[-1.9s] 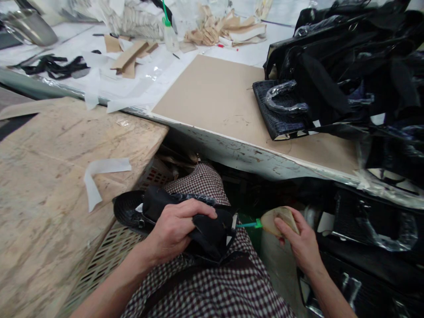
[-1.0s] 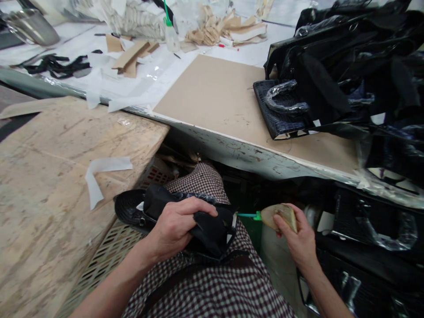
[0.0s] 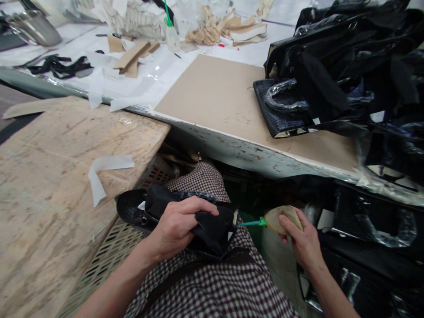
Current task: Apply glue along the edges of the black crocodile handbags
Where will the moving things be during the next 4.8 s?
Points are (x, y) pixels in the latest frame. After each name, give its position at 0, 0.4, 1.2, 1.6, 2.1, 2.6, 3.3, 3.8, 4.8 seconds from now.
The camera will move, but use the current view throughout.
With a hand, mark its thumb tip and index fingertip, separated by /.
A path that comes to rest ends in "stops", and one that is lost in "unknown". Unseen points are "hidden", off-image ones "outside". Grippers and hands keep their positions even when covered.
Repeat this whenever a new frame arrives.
black crocodile handbag: (184, 220) (183, 222) (180, 224) (179, 229) stops
yellowish glue bottle with green nozzle: (281, 220) (278, 223) (278, 219) (278, 226) (275, 230) (280, 238) (281, 250) (282, 252) (283, 245)
left hand: (204, 217)/(215, 223) (205, 219)/(216, 225) (202, 220)/(216, 223) (201, 226)/(213, 228) (201, 229)/(212, 233) (199, 231)/(211, 234) (199, 230)/(211, 233) stops
right hand: (279, 216)/(282, 211) (277, 219)/(283, 214) (276, 216)/(283, 208) (277, 221)/(282, 215) (274, 227)/(281, 218) (278, 232)/(283, 226) (278, 243)/(281, 234) (280, 247)/(284, 233) (280, 240)/(286, 231)

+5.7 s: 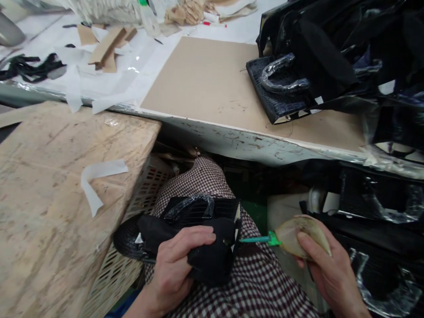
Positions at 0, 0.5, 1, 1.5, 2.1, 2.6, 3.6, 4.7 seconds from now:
black crocodile handbag: (184, 237) (182, 235) (181, 239) (194, 216) (230, 264) (219, 263) (189, 257) (202, 248)
yellowish glue bottle with green nozzle: (299, 237) (285, 232) (287, 237) (331, 245) (351, 238) (335, 265) (283, 166) (334, 225)
left hand: (201, 252)/(214, 246) (201, 248)/(213, 243) (199, 246)/(213, 243) (195, 197)/(198, 202) (178, 219)/(183, 204) (178, 224)/(178, 216) (244, 254)/(284, 261) (220, 191)/(226, 188)
right hand: (297, 231)/(298, 220) (282, 228)/(289, 218) (285, 235)/(288, 221) (351, 242)/(302, 223) (392, 245)/(325, 209) (391, 267)/(303, 230) (316, 158)/(273, 166) (338, 224)/(328, 197)

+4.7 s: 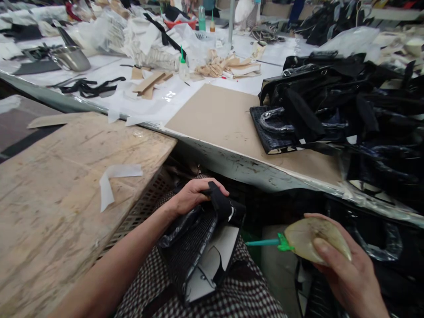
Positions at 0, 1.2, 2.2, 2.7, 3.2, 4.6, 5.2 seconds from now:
black crocodile handbag: (201, 245) (207, 251) (209, 248) (210, 248) (209, 248) (200, 231) (180, 249)
yellowish glue bottle with green nozzle: (313, 240) (308, 264) (311, 266) (308, 242) (303, 263) (303, 254) (293, 254)
left hand: (221, 199)/(226, 197) (230, 205)/(237, 206) (230, 203)/(237, 203) (230, 204)/(236, 204) (230, 205)/(236, 205) (209, 219)/(220, 217) (194, 274)/(205, 278)
right hand: (313, 237)/(309, 217) (302, 259)/(305, 238) (306, 261)/(307, 240) (305, 237)/(313, 225) (300, 257)/(303, 238) (302, 249)/(304, 237) (291, 254)/(297, 237)

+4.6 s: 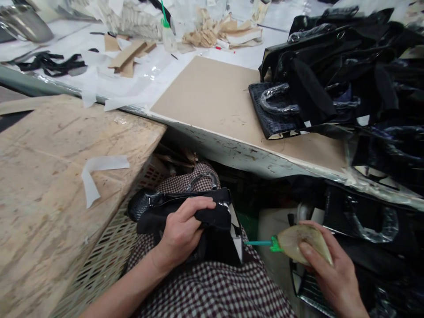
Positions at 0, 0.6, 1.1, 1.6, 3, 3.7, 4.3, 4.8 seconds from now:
black crocodile handbag: (192, 228) (170, 249) (166, 252) (164, 254) (160, 260) (159, 265) (155, 270) (154, 270)
yellowish glue bottle with green nozzle: (300, 244) (289, 243) (277, 229) (278, 229) (283, 233) (284, 239) (285, 241) (287, 255)
left hand: (203, 214)/(214, 212) (187, 273)/(198, 277) (184, 275)/(196, 279) (183, 279)/(195, 280) (178, 284)/(190, 283) (175, 288)/(186, 288) (165, 297)/(180, 296) (165, 299)/(179, 299)
right hand: (300, 240)/(302, 227) (288, 244)/(294, 226) (276, 231)/(283, 216) (275, 229)/(283, 215) (279, 234)/(284, 218) (279, 237)/(283, 221) (281, 240)/(285, 223) (283, 248)/(285, 237)

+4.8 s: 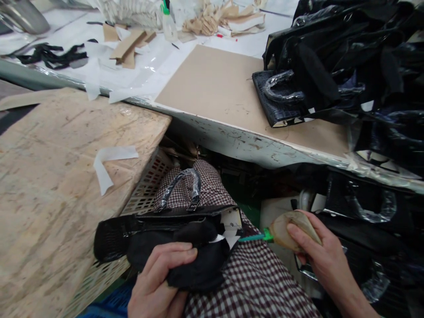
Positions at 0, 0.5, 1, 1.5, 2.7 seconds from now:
yellowish glue bottle with green nozzle: (291, 230) (292, 245) (307, 240) (293, 243) (291, 246)
right hand: (289, 223)/(290, 216) (290, 236)/(288, 225) (303, 233)/(299, 229) (292, 235)/(293, 227) (288, 237)/(288, 229)

